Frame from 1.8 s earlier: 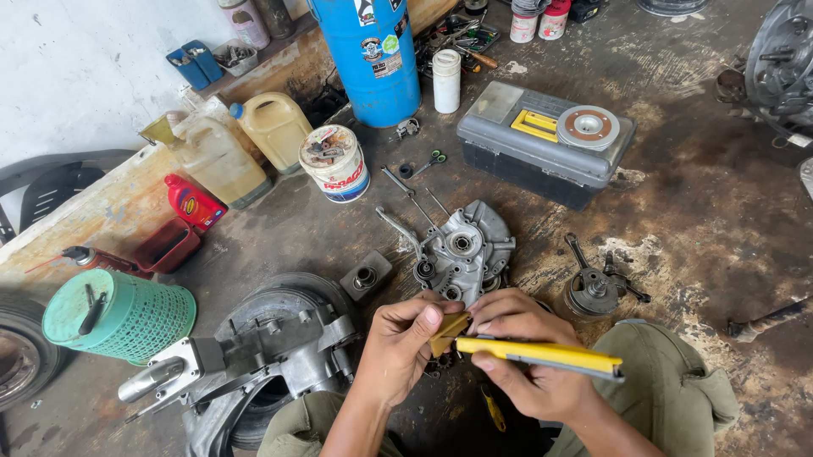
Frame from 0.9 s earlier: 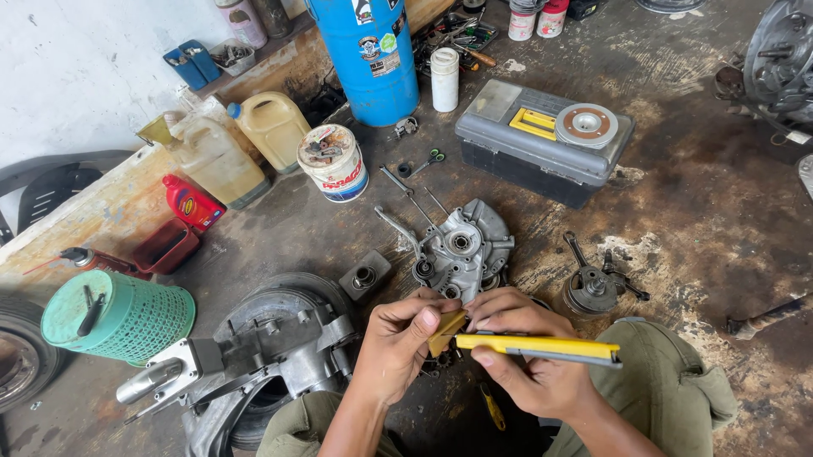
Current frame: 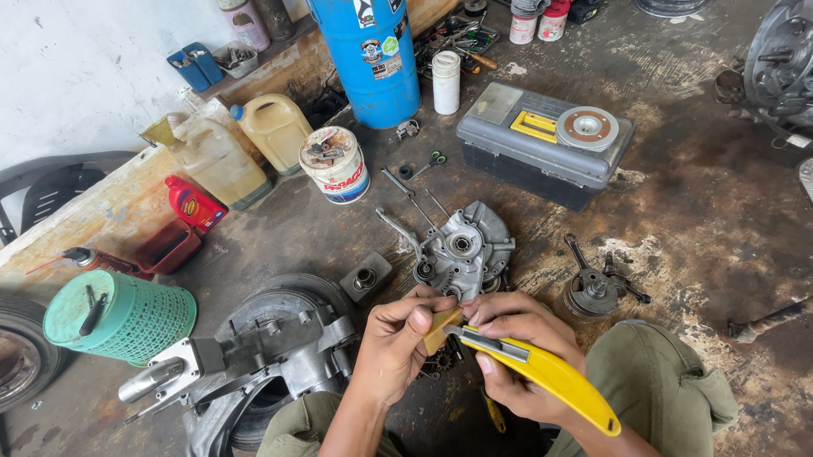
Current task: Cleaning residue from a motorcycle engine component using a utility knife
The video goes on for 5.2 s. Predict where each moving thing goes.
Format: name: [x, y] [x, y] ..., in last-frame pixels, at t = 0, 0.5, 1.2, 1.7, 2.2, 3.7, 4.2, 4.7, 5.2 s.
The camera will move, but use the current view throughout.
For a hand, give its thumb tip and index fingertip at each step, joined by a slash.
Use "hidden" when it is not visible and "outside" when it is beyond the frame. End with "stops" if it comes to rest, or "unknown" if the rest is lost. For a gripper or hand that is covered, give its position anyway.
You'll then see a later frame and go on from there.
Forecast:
yellow utility knife: [539, 368] [536, 369] [535, 365] [532, 353] [536, 360] [525, 374] [528, 366] [532, 364] [557, 362]
right hand: [477, 356]/[482, 334] [473, 357]/[480, 336] [470, 358]/[473, 336] [470, 358]/[473, 332] [473, 356]/[476, 334] [461, 361]/[469, 339] [462, 359]/[477, 335] [466, 357]/[478, 333] [496, 364]/[489, 340]

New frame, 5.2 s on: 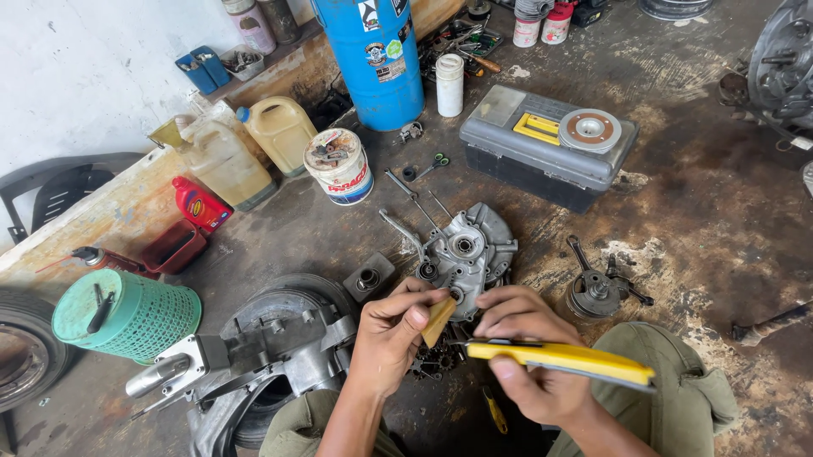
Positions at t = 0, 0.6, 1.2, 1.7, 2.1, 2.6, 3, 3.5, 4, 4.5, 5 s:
yellow utility knife: [556, 358] [517, 379] [509, 380] [506, 381] [507, 381] [530, 368] [525, 365] [523, 371] [510, 371] [509, 370] [517, 366]
small tan engine component: [438, 321] [437, 313] [436, 311] [437, 310] [437, 310] [437, 310] [436, 309] [435, 307] [436, 306] [434, 306] [431, 302]
left hand: [427, 309]/[445, 298] [427, 305]/[440, 293] [424, 302]/[438, 290] [426, 302]/[441, 289] [427, 302]/[442, 289] [426, 301]/[438, 286] [426, 301]/[436, 286] [425, 299]/[437, 284] [425, 300]/[439, 286] [424, 299]/[436, 286] [419, 296]/[426, 280]
right hand: [496, 360]/[489, 336] [464, 366]/[462, 342] [463, 363]/[459, 340] [461, 362]/[455, 337] [459, 362]/[455, 336] [476, 348]/[479, 325] [474, 349]/[474, 323] [469, 360]/[466, 336] [461, 359]/[459, 330] [463, 350]/[464, 325] [470, 343]/[471, 316]

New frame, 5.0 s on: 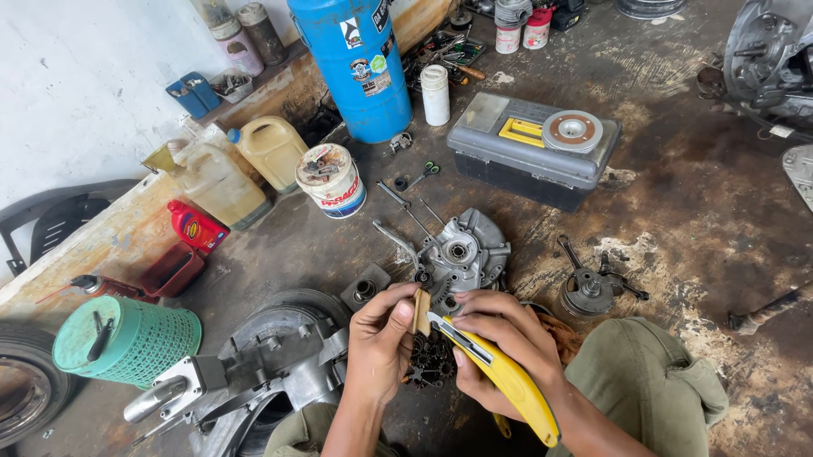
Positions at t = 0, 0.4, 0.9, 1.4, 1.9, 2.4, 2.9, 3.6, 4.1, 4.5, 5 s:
yellow utility knife: [504, 371] [520, 375] [545, 348] [517, 372] [513, 367] [518, 329] [516, 335] [524, 327] [515, 350] [523, 344] [535, 335]
left hand: [409, 306]/[416, 291] [407, 306]/[420, 285] [424, 323]/[408, 316] [426, 329]/[405, 323] [428, 328]/[409, 324] [432, 327]/[414, 322] [434, 327]/[416, 322] [428, 333]/[408, 325] [423, 330]/[405, 325] [424, 331]/[404, 326] [417, 335]/[396, 330]
right hand: [458, 351]/[457, 324] [463, 353]/[464, 330] [487, 341]/[494, 311] [455, 365]/[467, 331] [453, 357]/[464, 326] [472, 337]/[473, 310] [466, 344]/[467, 325] [474, 332]/[479, 317] [461, 344]/[475, 316] [469, 333]/[484, 306] [479, 318]/[495, 294]

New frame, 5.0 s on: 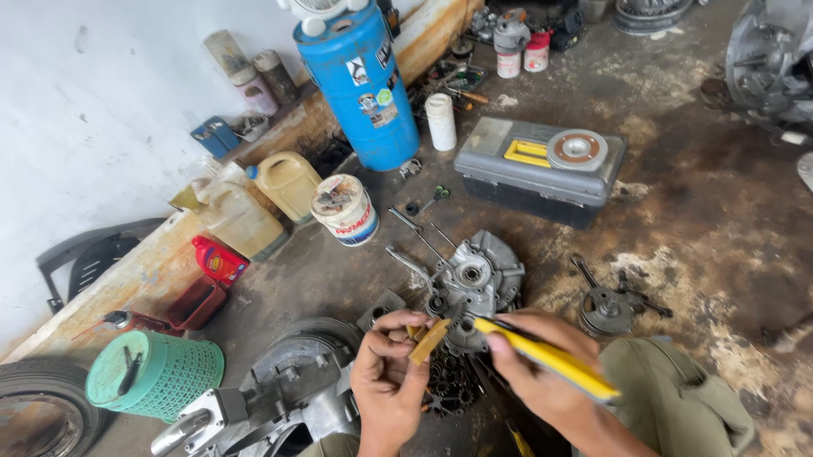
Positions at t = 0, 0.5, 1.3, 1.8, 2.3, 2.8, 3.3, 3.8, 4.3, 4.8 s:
yellow utility knife: [544, 357] [521, 388] [524, 370] [541, 366] [541, 358] [535, 357] [525, 345] [532, 358] [526, 389] [517, 393]
left hand: [427, 359]/[406, 356] [436, 358]/[417, 354] [427, 349]/[405, 344] [431, 343]/[418, 326] [418, 332]/[435, 322] [421, 336]/[437, 344] [421, 338]/[442, 346] [422, 335]/[441, 344] [420, 335]/[437, 343] [419, 333]/[432, 339]
right hand: [488, 341]/[502, 317] [501, 374]/[471, 350] [509, 344]/[482, 306] [498, 338]/[490, 309] [501, 354]/[489, 326] [497, 356]/[480, 334] [497, 348]/[476, 335] [494, 358]/[478, 336] [479, 381]/[472, 353] [470, 385]/[462, 350]

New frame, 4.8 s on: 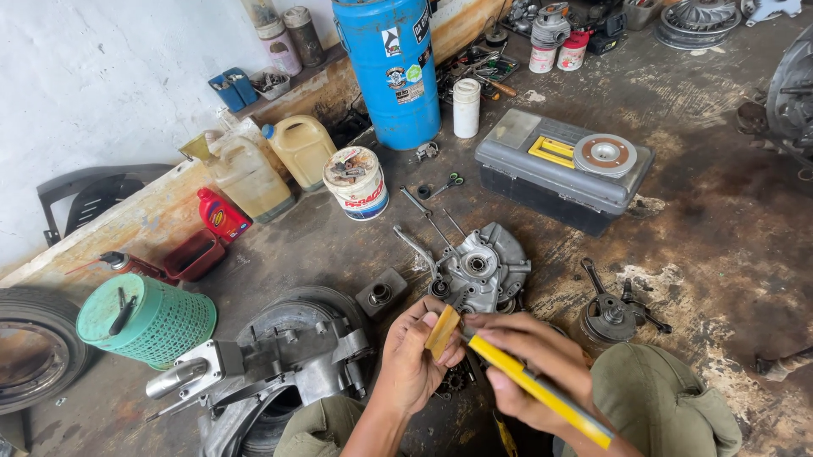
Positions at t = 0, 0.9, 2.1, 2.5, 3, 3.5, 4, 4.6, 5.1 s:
yellow utility knife: [533, 386] [537, 395] [547, 364] [539, 377] [541, 374] [593, 364] [542, 381] [536, 383] [571, 369]
left hand: [432, 314]/[445, 322] [431, 315]/[444, 320] [433, 320]/[452, 315] [434, 319]/[454, 314] [433, 320]/[453, 317] [431, 321]/[448, 312] [451, 329]/[455, 315] [454, 326]/[458, 314] [416, 326]/[442, 313]
right hand: [485, 372]/[481, 336] [487, 381]/[477, 349] [486, 357]/[494, 335] [474, 367]/[488, 343] [478, 362]/[492, 341] [532, 334]/[538, 306] [485, 360]/[500, 329] [483, 362]/[496, 326] [515, 352]/[519, 323]

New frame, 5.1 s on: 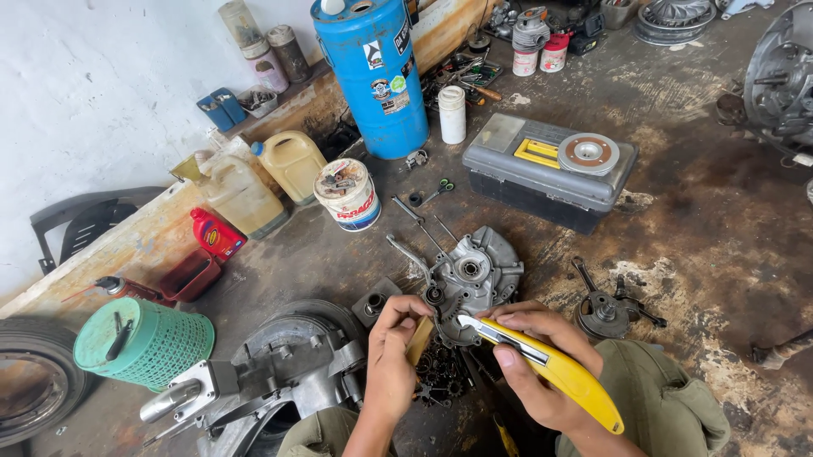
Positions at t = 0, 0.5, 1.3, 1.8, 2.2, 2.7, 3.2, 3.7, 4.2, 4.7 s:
yellow utility knife: [555, 367] [540, 365] [517, 355] [523, 351] [496, 366] [488, 366] [508, 349] [573, 299] [575, 324] [549, 371]
small tan engine component: [419, 339] [419, 332] [444, 323] [465, 306] [451, 307] [445, 315] [451, 308] [460, 296] stops
left hand: [406, 332]/[431, 317] [442, 325]/[446, 328] [408, 321]/[393, 266] [443, 313]/[456, 283] [454, 317]/[452, 289] [411, 292]/[447, 301] [428, 295]/[457, 298] [455, 315]/[450, 286] stops
right hand: [500, 352]/[504, 324] [483, 358]/[484, 330] [464, 343]/[489, 306] [486, 327]/[504, 307] [468, 341]/[470, 328] [465, 344]/[462, 332] [476, 328]/[481, 312] [555, 281]/[553, 245] [546, 305]/[546, 276] [488, 343]/[501, 318]

